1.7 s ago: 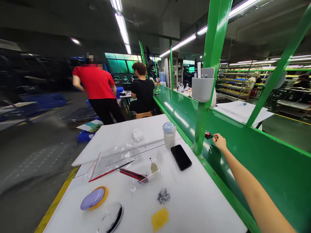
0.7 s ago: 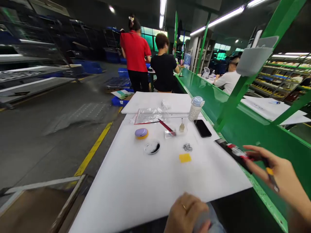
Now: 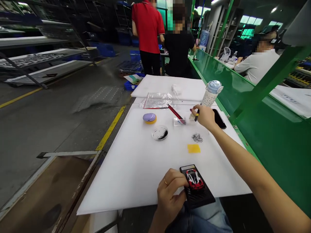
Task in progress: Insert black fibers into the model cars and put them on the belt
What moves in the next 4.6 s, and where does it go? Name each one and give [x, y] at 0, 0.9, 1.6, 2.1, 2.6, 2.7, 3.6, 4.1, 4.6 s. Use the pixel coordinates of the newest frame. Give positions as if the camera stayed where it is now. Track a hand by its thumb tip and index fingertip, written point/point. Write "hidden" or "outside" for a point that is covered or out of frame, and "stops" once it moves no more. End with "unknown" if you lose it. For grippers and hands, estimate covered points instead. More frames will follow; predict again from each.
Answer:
black tweezers with yellow band: [197, 115] [216, 152] [230, 148] [204, 113] [184, 180] [218, 146] [212, 130] stops
glue needle with round head: hidden [203, 157] [212, 149] [194, 109] stops
right hand: [191, 109]/[194, 111] [199, 144]/[205, 155] [211, 132]/[217, 142] [193, 105]/[198, 109] [176, 178]/[169, 178] [196, 142]/[188, 146] [201, 138]/[205, 136] [201, 139]/[206, 137] [200, 136]/[206, 135]

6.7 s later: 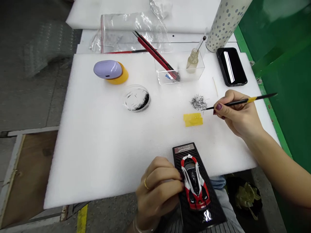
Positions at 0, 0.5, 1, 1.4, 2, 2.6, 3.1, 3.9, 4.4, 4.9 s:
red and white model car on black base: [196, 185] [197, 185] [198, 185] [204, 182] [205, 182] [205, 183] [209, 174] [215, 164] [215, 149] outside
black tweezers with yellow band: [242, 102] [232, 113] [242, 132] [226, 159] [229, 164] [228, 164] [230, 163] [284, 179] [270, 175] outside
right hand: [214, 106]/[221, 108] [200, 120]/[210, 118] [226, 131]/[235, 135] [214, 162]/[222, 167] [211, 170]/[221, 172] [210, 170]/[221, 174] [212, 171]/[222, 171] [265, 159]/[246, 160] [245, 169]/[248, 162] outside

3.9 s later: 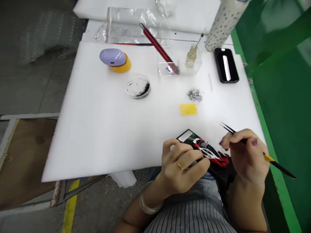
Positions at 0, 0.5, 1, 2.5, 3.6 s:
red and white model car on black base: [207, 152] [208, 140] [295, 156] outside [287, 200]
black tweezers with yellow band: [259, 151] [251, 156] outside outside outside
left hand: [201, 155]/[206, 161] [217, 156]/[223, 162] [221, 214]/[225, 215] [203, 203]/[208, 193] [304, 221]/[270, 169]
right hand: [246, 138]/[231, 140] [231, 151]/[234, 147] [305, 180]/outside outside outside

